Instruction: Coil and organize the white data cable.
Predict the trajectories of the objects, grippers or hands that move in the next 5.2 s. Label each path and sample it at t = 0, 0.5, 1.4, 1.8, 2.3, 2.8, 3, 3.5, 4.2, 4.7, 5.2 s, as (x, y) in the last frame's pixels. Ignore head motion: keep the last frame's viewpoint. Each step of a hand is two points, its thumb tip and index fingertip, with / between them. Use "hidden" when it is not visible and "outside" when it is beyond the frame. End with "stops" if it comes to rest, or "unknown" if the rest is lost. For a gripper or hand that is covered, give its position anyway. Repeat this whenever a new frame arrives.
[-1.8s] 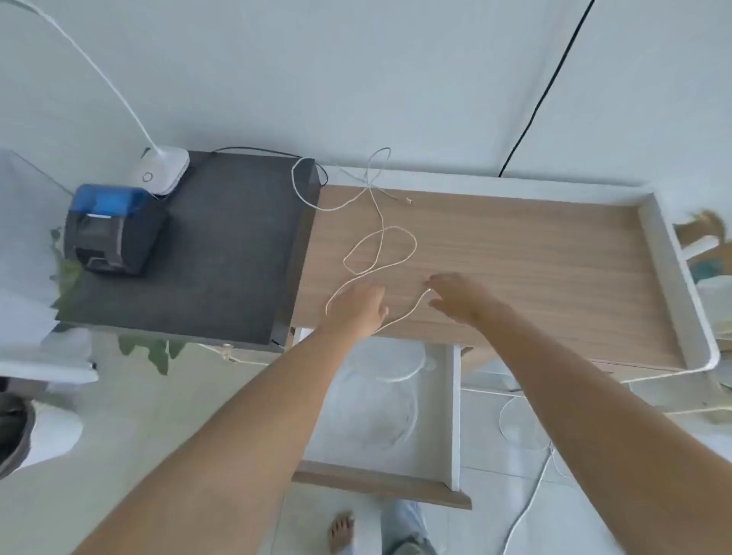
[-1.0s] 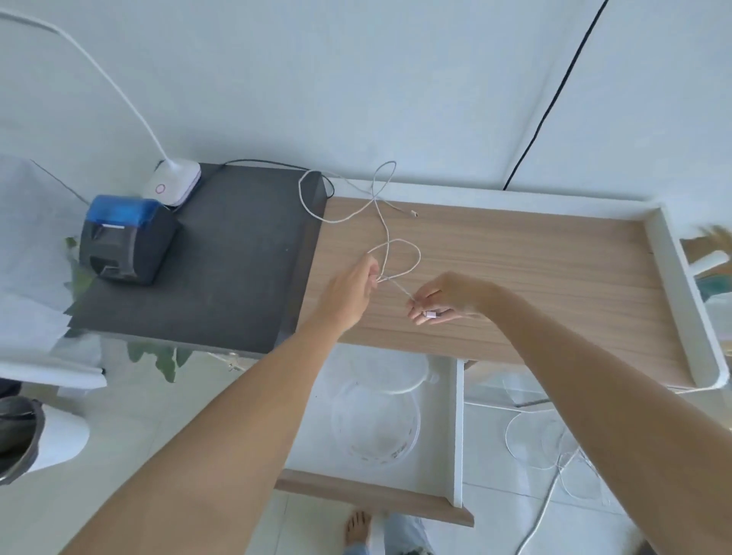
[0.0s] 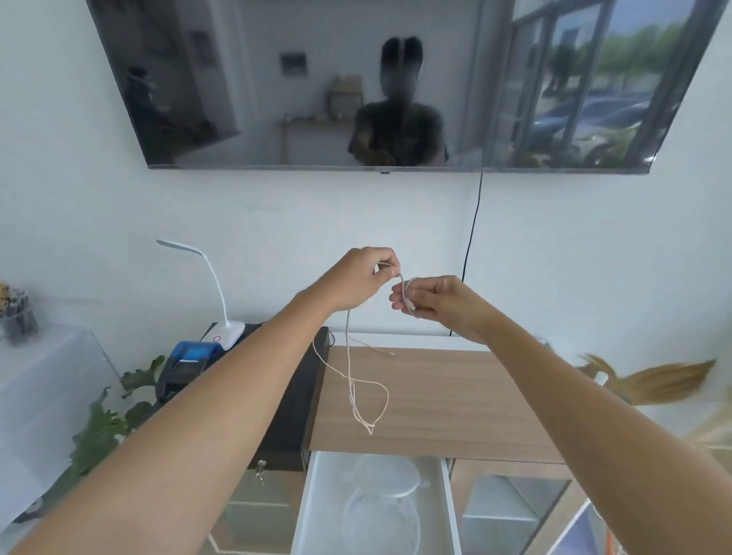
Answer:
white data cable: (351, 372) (358, 368) (343, 359) (321, 359) (315, 315) (369, 322) (358, 335) (334, 283) (426, 224) (401, 258) (412, 219)
left hand: (392, 267)/(393, 277) (391, 273)/(405, 282) (382, 230)/(399, 236) (390, 266)/(399, 283) (354, 226)/(352, 230) (397, 262)/(407, 276) (395, 266)/(404, 279) (370, 246)/(383, 235) (413, 262)/(404, 288) (392, 216)/(381, 234) (394, 239)/(406, 257)
right hand: (410, 298)/(404, 312) (402, 248)/(393, 248) (394, 241)/(379, 245) (397, 231)/(393, 242) (371, 267)/(361, 279) (395, 201)/(387, 224) (403, 243)/(408, 261) (420, 268)/(414, 282) (420, 199)/(410, 218) (393, 243)/(381, 258) (411, 198)/(394, 198)

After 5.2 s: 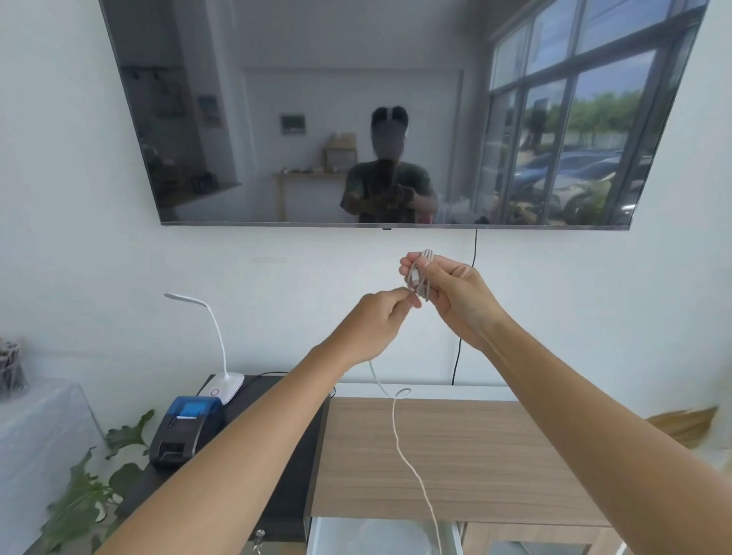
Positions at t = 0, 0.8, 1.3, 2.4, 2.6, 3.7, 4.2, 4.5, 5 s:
white data cable: (420, 277) (411, 295) (415, 265) (411, 316) (410, 308) (420, 272) (417, 318) (404, 284) (414, 314)
left hand: (405, 298)/(417, 314) (405, 259)/(407, 274) (407, 289)/(412, 308) (393, 280)/(394, 295) (398, 279)/(404, 297) (412, 319)/(422, 338) (388, 296)/(392, 306) (388, 311)/(399, 328) (404, 310)/(399, 323)
right hand: (421, 260)/(406, 260) (408, 284)/(390, 288) (416, 273)/(425, 295) (405, 302)/(393, 323) (408, 292)/(387, 305) (418, 264)/(402, 276) (405, 332)/(417, 347) (409, 262)/(383, 283) (402, 332)/(404, 340)

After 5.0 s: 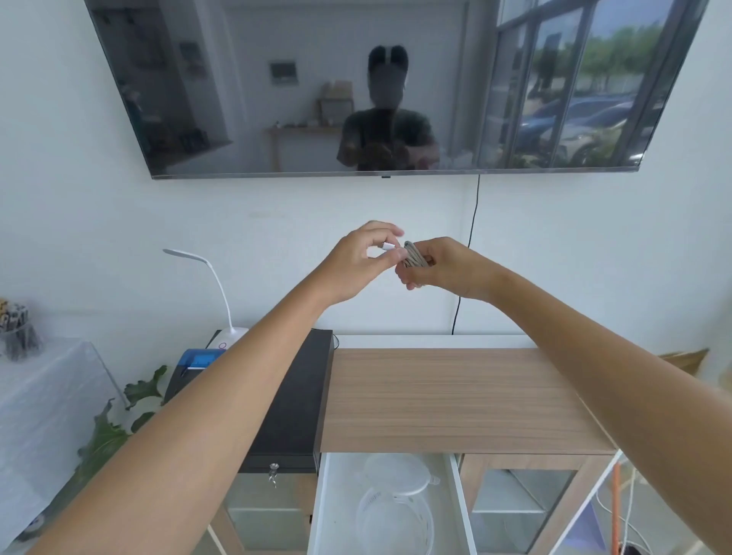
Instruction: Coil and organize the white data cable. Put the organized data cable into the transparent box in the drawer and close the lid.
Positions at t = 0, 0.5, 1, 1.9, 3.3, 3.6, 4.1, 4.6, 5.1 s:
white data cable: (414, 255) (416, 253) (412, 260) (399, 288) (389, 525) (391, 515) stops
round translucent lid: (397, 475) (397, 475) (397, 475) (397, 475) (397, 475) (397, 475) (396, 473) (392, 519) (389, 511)
left hand: (403, 251)/(399, 264) (403, 251)/(400, 263) (392, 260)/(402, 264) (382, 282)/(387, 290) (380, 518)/(378, 529) (381, 520)/(380, 527) (371, 470)/(356, 462) (364, 520)/(354, 508) (360, 509)/(354, 500)
right hand: (402, 273)/(404, 281) (404, 261)/(404, 267) (401, 257)/(400, 273) (403, 292)/(399, 289) (400, 531)/(406, 539) (416, 516)/(424, 526) (419, 470)/(429, 463) (420, 533)/(423, 497) (416, 522)/(422, 491)

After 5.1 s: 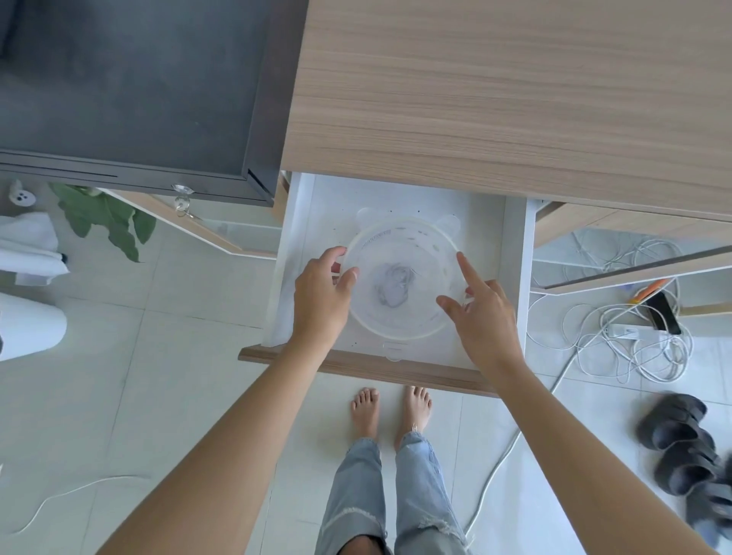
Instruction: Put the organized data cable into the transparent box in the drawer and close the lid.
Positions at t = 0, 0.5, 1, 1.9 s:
left hand: (353, 267)/(345, 250) (355, 292)/(333, 255) (392, 361)/(392, 282) (408, 277)/(380, 227)
right hand: (442, 294)/(464, 251) (436, 298)/(462, 254) (424, 269)/(456, 220) (413, 323)/(455, 251)

